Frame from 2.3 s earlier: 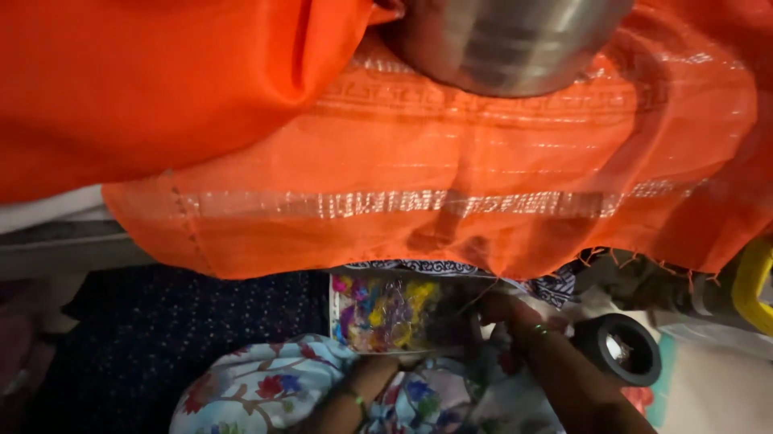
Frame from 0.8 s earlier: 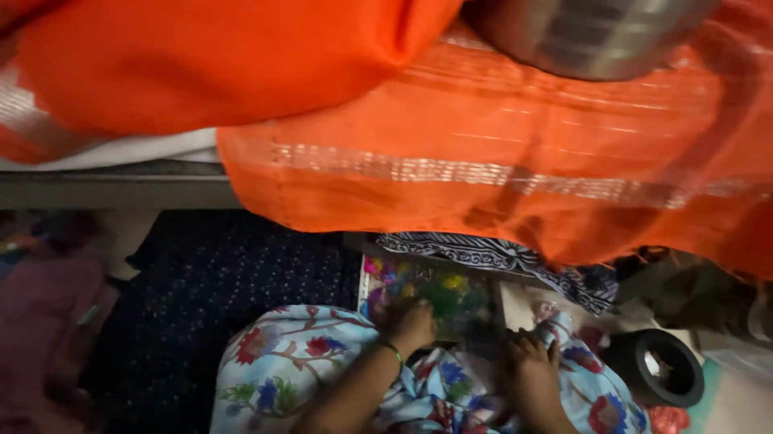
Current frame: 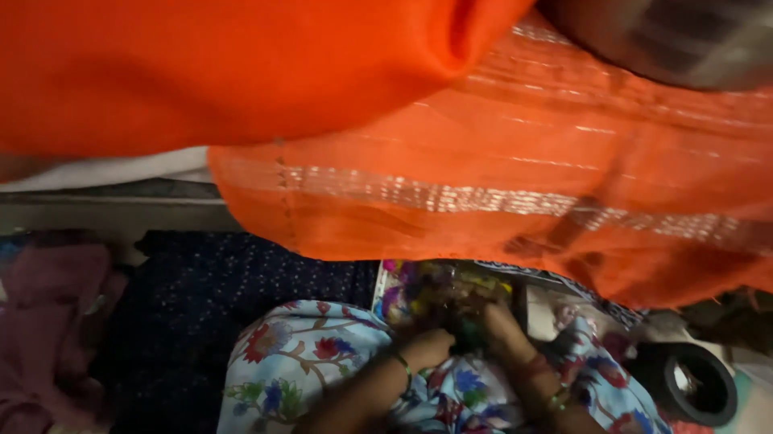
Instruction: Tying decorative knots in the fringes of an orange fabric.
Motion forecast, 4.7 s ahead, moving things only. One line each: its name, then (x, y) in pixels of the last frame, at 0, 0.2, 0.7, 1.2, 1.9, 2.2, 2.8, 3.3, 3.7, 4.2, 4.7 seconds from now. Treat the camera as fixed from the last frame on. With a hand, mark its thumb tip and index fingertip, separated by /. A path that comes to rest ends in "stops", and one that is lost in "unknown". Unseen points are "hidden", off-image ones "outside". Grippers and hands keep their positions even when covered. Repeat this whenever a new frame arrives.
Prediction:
small clear plastic packet: (459, 301) (470, 314) (451, 308) (362, 272) (272, 253) (168, 245) hidden hidden hidden hidden hidden
dark green thread bundle: (465, 333) (460, 333) (445, 336) (449, 328) (445, 325) (448, 322) (452, 325) (446, 322) (452, 319) (461, 325) (452, 336)
left hand: (452, 351)/(451, 351) (446, 339)/(439, 336) (452, 307)/(452, 304) (356, 253)/(368, 254) (244, 232)/(262, 232) (125, 239)/(137, 235) (58, 294)/(83, 283) (429, 235)/(429, 234) (401, 238)/(396, 241) (435, 295)/(442, 293) (421, 322)/(425, 322)
right hand: (465, 298)/(454, 289) (511, 298)/(486, 296) (500, 311)/(472, 310) (468, 320)/(467, 314) (467, 326)/(462, 312) (471, 321)/(466, 316) (465, 342)/(468, 328) (455, 331)/(462, 328) (457, 325)/(459, 323) (451, 326)/(457, 293) (453, 334)/(449, 329)

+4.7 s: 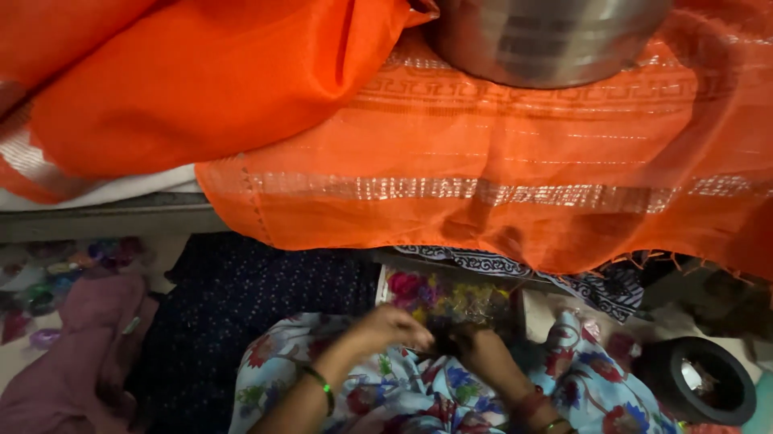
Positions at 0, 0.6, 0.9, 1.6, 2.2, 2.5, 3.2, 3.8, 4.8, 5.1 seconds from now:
orange fabric with silver border: (471, 142) (471, 142) (471, 142) (471, 142) (471, 142) (458, 108) (459, 94) (432, 76) (451, 60) (475, 67)
strand of orange thread: hidden hidden hidden hidden hidden hidden (523, 270) (555, 264) (532, 285) (533, 278)
left hand: (419, 328)/(424, 328) (421, 321)/(417, 319) (427, 344)/(428, 334) (423, 336)/(422, 333) (449, 304)/(449, 307) (519, 262)/(519, 254) (510, 270)/(515, 278) (534, 282)/(548, 265) (522, 292)/(516, 285) (529, 291)/(523, 285)
right hand: (455, 340)/(451, 335) (455, 345)/(457, 342) (454, 340)/(458, 338) (459, 358)/(474, 360) (464, 347)/(466, 338) (541, 314)/(533, 306) (533, 281)/(523, 267) (567, 284)/(567, 266) (551, 293)/(547, 282) (547, 293)/(542, 288)

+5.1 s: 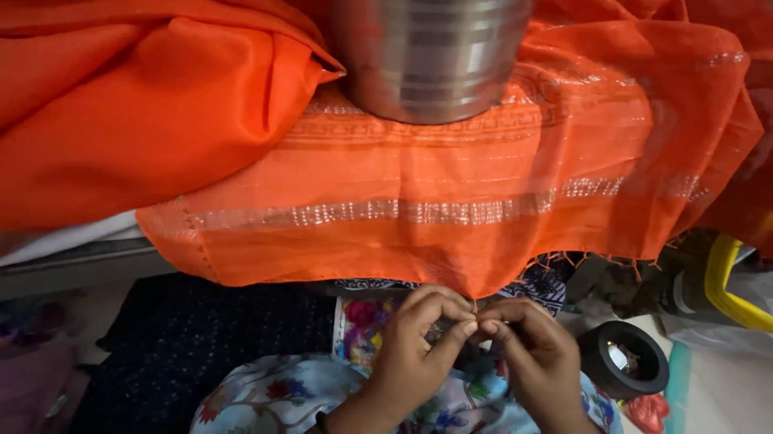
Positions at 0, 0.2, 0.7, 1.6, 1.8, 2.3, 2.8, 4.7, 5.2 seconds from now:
orange fabric with silver border: (386, 165) (385, 165) (384, 165) (377, 159) (379, 165) (385, 168) (384, 167) (378, 146) (381, 143)
strand of orange thread: (476, 313) (474, 314) (474, 308) (476, 306) (464, 304) (460, 302) (468, 311) (443, 282) hidden
left hand: (472, 327)/(467, 322) (466, 318)/(468, 314) (456, 309)/(456, 309) (467, 332)/(478, 315) (460, 322)/(454, 316) (456, 319)/(449, 311) (458, 315)/(451, 313) (441, 295)/(439, 296) (413, 290)/(406, 288)
right hand: (491, 326)/(486, 321) (491, 320)/(483, 319) (500, 303)/(490, 309) (497, 328)/(495, 318) (473, 315)/(478, 301) (474, 317)/(471, 298) (484, 321)/(480, 318) unknown

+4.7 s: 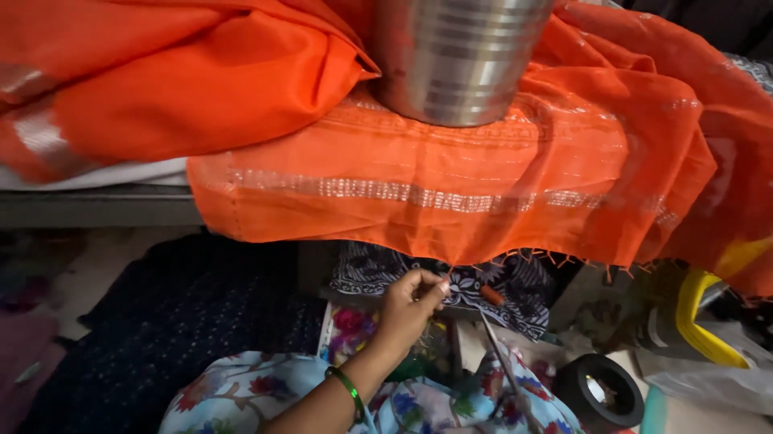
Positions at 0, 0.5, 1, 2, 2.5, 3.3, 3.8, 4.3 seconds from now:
strand of orange thread: (448, 275) hidden hidden hidden hidden (445, 282) (446, 272) (443, 314)
left hand: (446, 286)/(444, 287) (425, 276)/(419, 274) (448, 318)/(444, 317) (417, 321)/(417, 306) (431, 260)/(432, 260) (437, 274)/(442, 267) (441, 275)/(443, 269) (435, 282)/(439, 282)

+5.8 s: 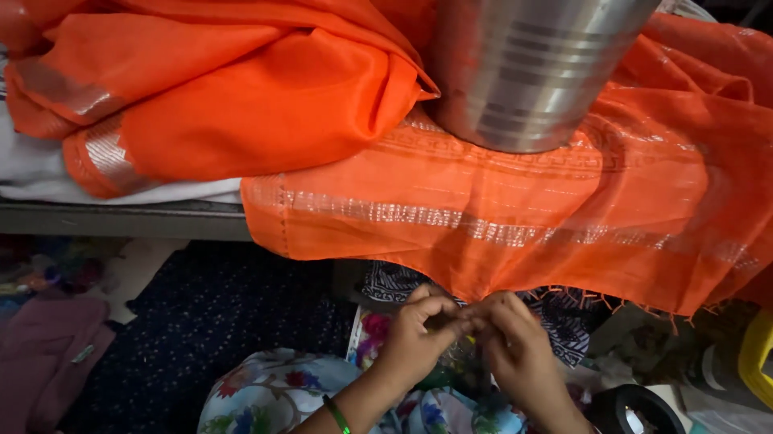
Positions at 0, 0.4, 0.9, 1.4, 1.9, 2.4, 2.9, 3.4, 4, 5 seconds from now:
orange fabric with silver border: (459, 183) (453, 182) (452, 180) (449, 180) (447, 178) (444, 178) (447, 176) (457, 177) (454, 175) (444, 170)
strand of orange thread: (469, 316) (483, 317) (470, 313) (488, 319) (493, 334) (473, 311) (491, 310) (477, 300) (488, 315) (486, 320)
left hand: (469, 324)/(461, 322) (465, 321)/(465, 320) (459, 313)/(459, 315) (459, 313)/(455, 311) (453, 288)/(445, 289) (469, 318)/(468, 322) (483, 324)/(488, 310) (474, 313)/(469, 304) (486, 324)/(479, 317) (475, 321)/(474, 320)
right hand: (483, 326)/(471, 314) (498, 321)/(495, 315) (480, 331)/(478, 324) (514, 345)/(512, 334) (531, 384)/(531, 385) (491, 339)/(486, 325) (500, 330)/(499, 317) (493, 317)/(488, 287) (495, 333)/(491, 318) (496, 332)/(494, 329)

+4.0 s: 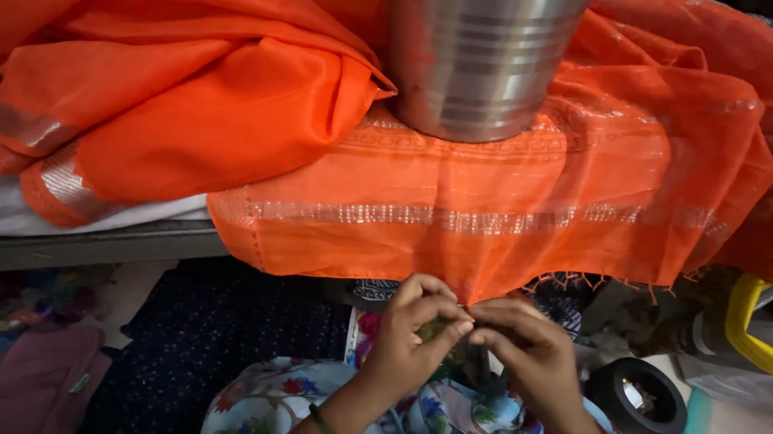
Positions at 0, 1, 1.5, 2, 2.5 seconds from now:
strand of orange thread: (470, 316) (469, 320) (468, 314) (457, 305) (467, 319)
left hand: (466, 326)/(460, 320) (458, 323)/(456, 322) (463, 335)/(463, 325) (452, 317)/(447, 314) (459, 328)/(455, 322)
right hand: (480, 333)/(475, 318) (482, 332)/(480, 329) (492, 332)/(487, 320) (465, 313)/(472, 295) (482, 324)/(473, 314)

